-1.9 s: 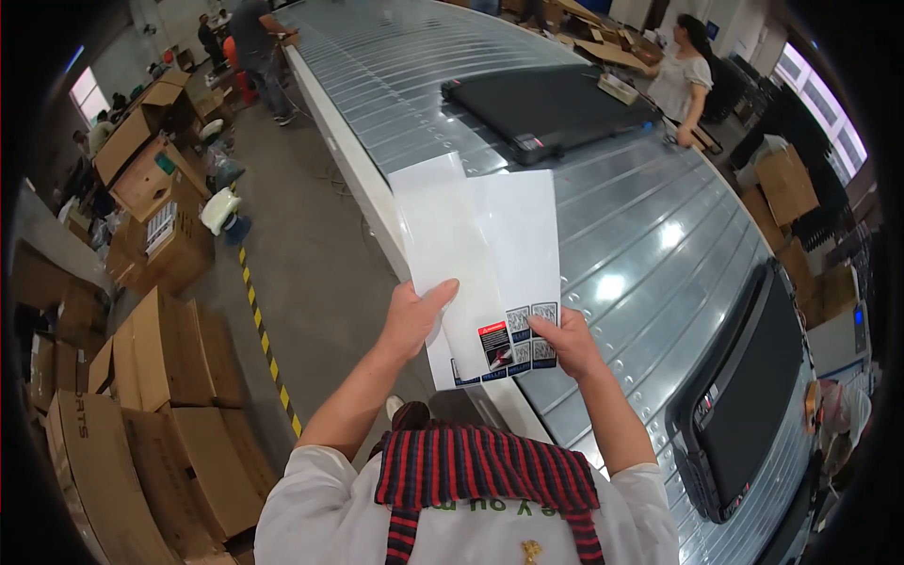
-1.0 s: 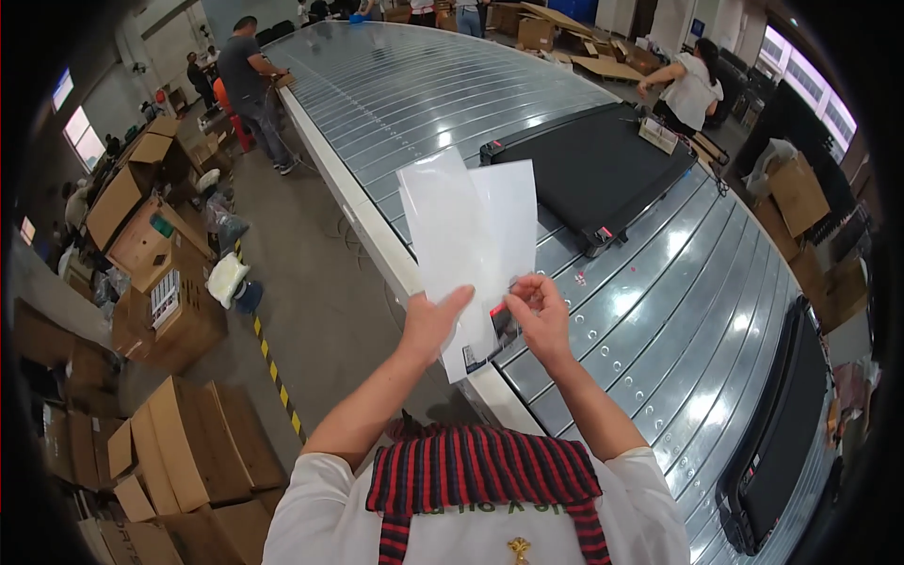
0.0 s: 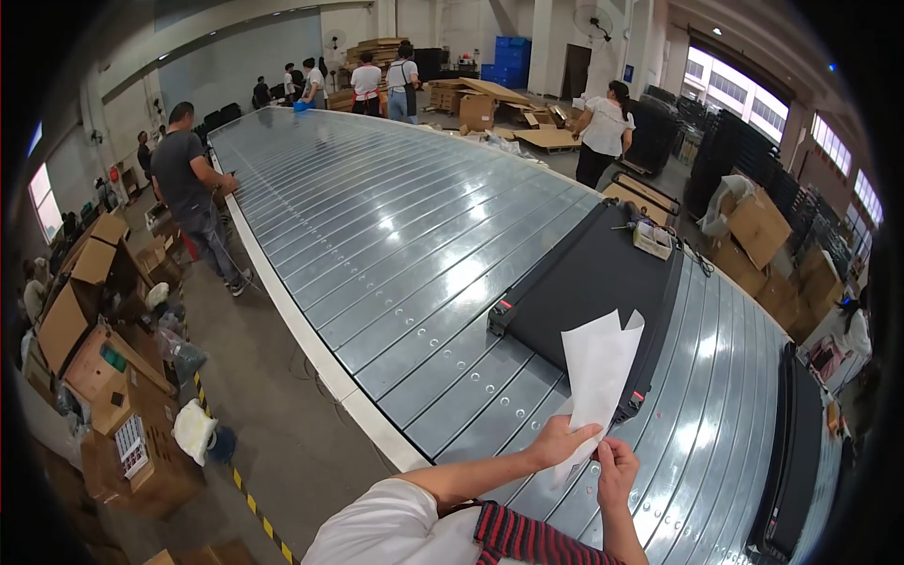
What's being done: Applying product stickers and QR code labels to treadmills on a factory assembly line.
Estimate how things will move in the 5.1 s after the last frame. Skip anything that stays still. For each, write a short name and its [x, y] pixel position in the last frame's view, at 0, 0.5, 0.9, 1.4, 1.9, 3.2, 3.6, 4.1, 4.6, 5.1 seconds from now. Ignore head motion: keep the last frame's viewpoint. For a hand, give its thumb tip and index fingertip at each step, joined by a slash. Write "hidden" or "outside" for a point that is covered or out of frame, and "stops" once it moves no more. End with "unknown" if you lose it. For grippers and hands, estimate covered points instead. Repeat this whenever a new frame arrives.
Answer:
white sticker backing sheets: [597, 381] [579, 400] [568, 384] [613, 412] [597, 395] [594, 419] [656, 443] [684, 467] [667, 463] [637, 505]
red and black warning sticker: hidden hidden hidden hidden hidden [606, 474] [623, 478] [652, 468] [673, 460] [689, 454]
left hand: [596, 430]/[597, 427] [590, 446]/[592, 442] [587, 431]/[583, 419] [614, 465]/[613, 457] [601, 451]/[602, 442] [593, 452]/[589, 441] [637, 479]/[635, 471] [656, 498]/[659, 487] [639, 494]/[637, 484] [621, 490]/[622, 489]
right hand: [601, 446]/[599, 443] [599, 459]/[595, 457] [605, 453]/[603, 444] [612, 475]/[613, 470] [608, 460]/[604, 459] [631, 478]/[624, 479] [643, 504]/[646, 497] [664, 520]/[663, 513] [684, 521]/[687, 520] [705, 453]/[703, 455]

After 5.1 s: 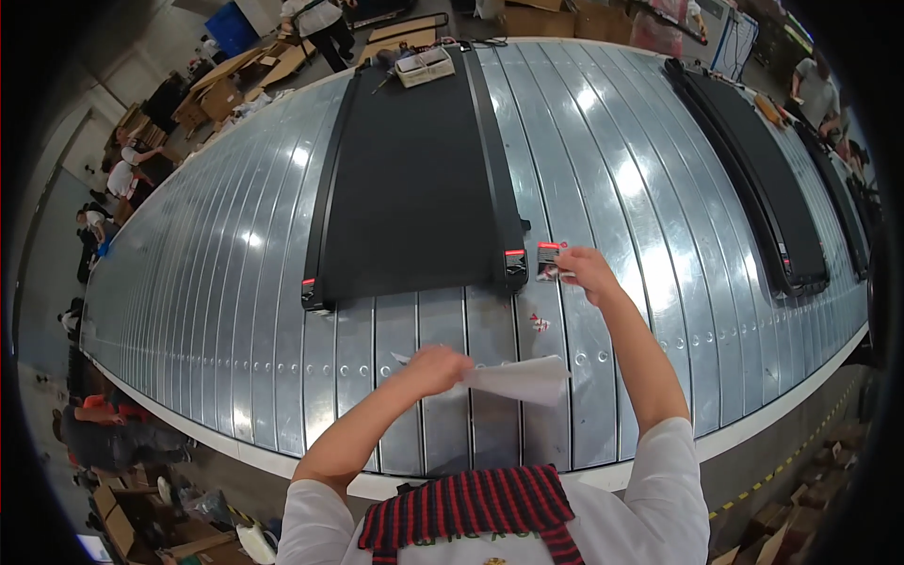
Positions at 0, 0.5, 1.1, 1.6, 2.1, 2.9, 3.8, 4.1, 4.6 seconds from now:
white sticker backing sheets: [501, 379] [497, 296] [505, 295] [504, 294] [503, 294] [492, 290] [311, 362] [253, 380] [249, 377]
red and black warning sticker: [551, 261] [512, 235] [512, 235] [513, 235] [511, 231] [604, 241] stops
left hand: [463, 378]/[466, 375] [473, 286]/[476, 284] [475, 288]/[483, 285] [476, 284]/[482, 283] [482, 282]/[484, 281] [466, 283]/[471, 279] [341, 402]/[347, 375] [278, 413]/[292, 391] [266, 406]/[274, 379]
right hand: [557, 259]/[559, 262] [519, 237]/[521, 239] [520, 235]/[524, 237] [523, 234]/[525, 237] [523, 235]/[526, 238] [544, 222]/[561, 226] [372, 410]/[367, 389] [303, 426]/[300, 405] [290, 414]/[288, 401]

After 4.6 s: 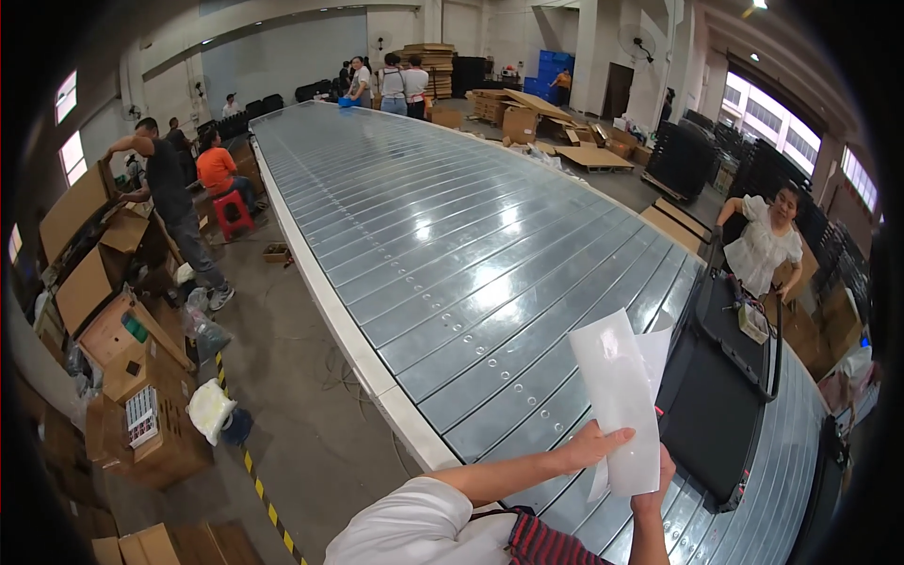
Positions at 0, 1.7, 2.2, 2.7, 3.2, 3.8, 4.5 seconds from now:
white sticker backing sheets: [621, 398] [606, 407] [620, 393] [631, 406] [668, 457] [689, 479] [681, 478]
QR code label with blue strip: hidden hidden hidden [614, 448] [641, 496] [660, 514] hidden
left hand: [631, 431]/[638, 418] [609, 455]/[616, 434] [599, 426]/[605, 405] [608, 440]/[613, 435] [638, 485]/[638, 480] [660, 506]/[663, 497] [645, 497]/[642, 486]
right hand: [637, 450]/[639, 441] [630, 478]/[637, 468] [631, 447]/[626, 450] [598, 469]/[608, 463] [653, 499]/[658, 494] [671, 516]/[671, 511] [657, 519]/[659, 517]

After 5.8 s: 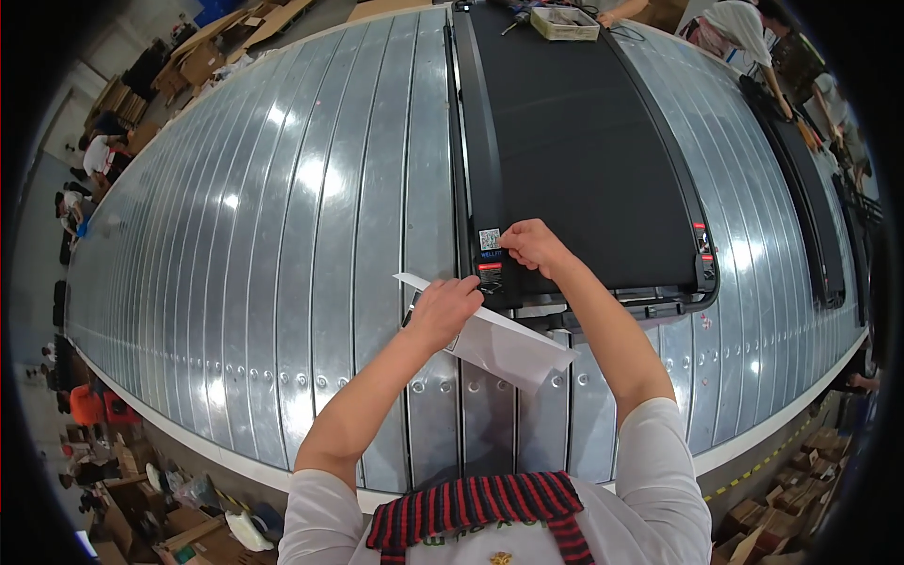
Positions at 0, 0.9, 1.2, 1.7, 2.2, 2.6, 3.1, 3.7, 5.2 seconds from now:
white sticker backing sheets: [494, 340] [495, 338] [497, 334] [498, 333] [498, 335] [496, 336] [496, 335] [502, 334] outside
left hand: [466, 307]/[471, 303] [468, 299]/[471, 297] [470, 297]/[475, 291] [471, 294]/[476, 290] [473, 295]/[472, 295] [472, 295]/[472, 294] [474, 293]/[474, 291] [477, 294]/[479, 291] outside/[432, 562]
right hand: [501, 240]/[504, 247] [500, 242]/[502, 246] [502, 242]/[504, 248] [502, 244]/[505, 248] [502, 240]/[509, 243] [500, 242]/[506, 246] [502, 243]/[507, 246] [500, 243]/[507, 247] [501, 254]/[508, 223]

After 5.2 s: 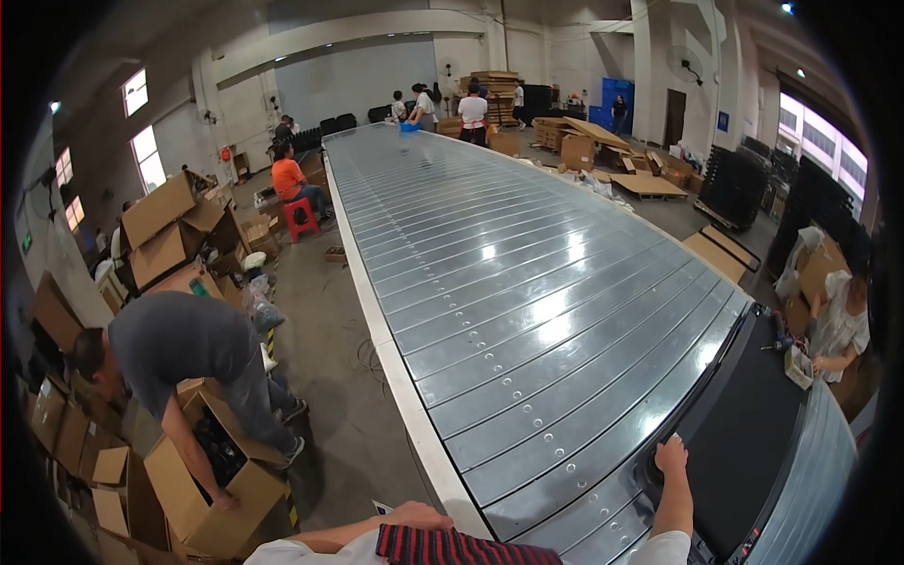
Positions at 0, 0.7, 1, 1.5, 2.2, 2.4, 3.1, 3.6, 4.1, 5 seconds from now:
white sticker backing sheets: [383, 508] [348, 479] [329, 475] [328, 481] [332, 517] [328, 520] [278, 497] [281, 467] [309, 433] [341, 405]
left hand: [441, 534]/[441, 532] [398, 505]/[397, 502] [374, 500]/[374, 497] [373, 501]/[372, 496] [386, 533]/[384, 530] [378, 533]/[378, 530] [312, 501]/[313, 501] [316, 478]/[318, 477] [349, 444]/[347, 445] [382, 424]/[381, 422]
right hand: [658, 447]/[675, 437] [507, 506]/[532, 486] [513, 509]/[538, 489] [513, 503]/[536, 485] [516, 498]/[536, 481] [518, 496]/[538, 480] [488, 456]/[499, 456] [487, 446]/[494, 448] [499, 415]/[502, 420] [498, 413]/[502, 418]

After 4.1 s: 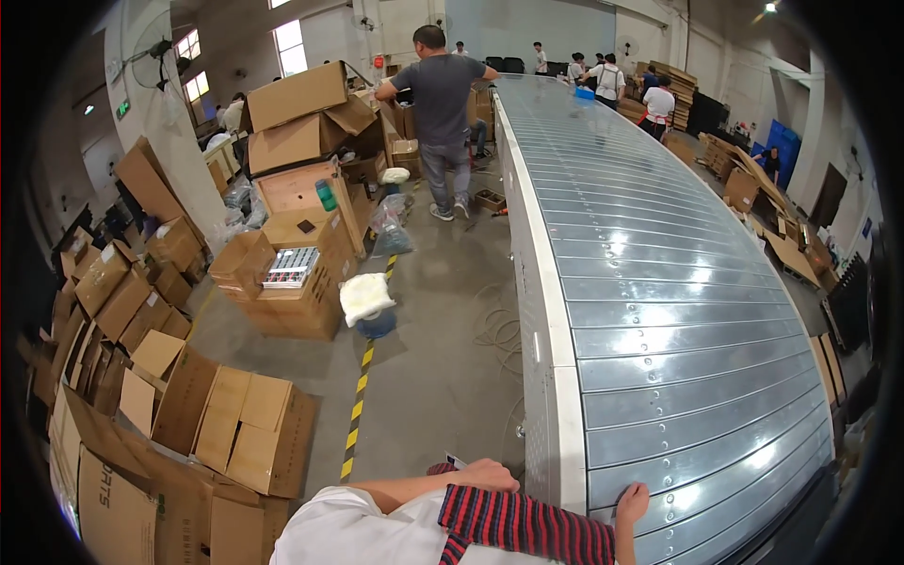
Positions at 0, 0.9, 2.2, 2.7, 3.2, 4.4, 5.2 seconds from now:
white sticker backing sheets: [456, 462] [510, 441] [498, 449] [498, 450] [599, 377] [645, 398] [618, 466]
left hand: [504, 494]/[500, 491] [551, 482]/[549, 476] [543, 487]/[540, 481] [539, 487]/[536, 484] [573, 396]/[575, 389] [605, 406]/[607, 396] [576, 457]/[572, 450]
right hand: [637, 485]/[635, 489] [638, 483]/[636, 487] [635, 483]/[634, 486] [634, 486]/[634, 489] [643, 470]/[635, 472] [655, 455]/[646, 458] [633, 483]/[642, 467]

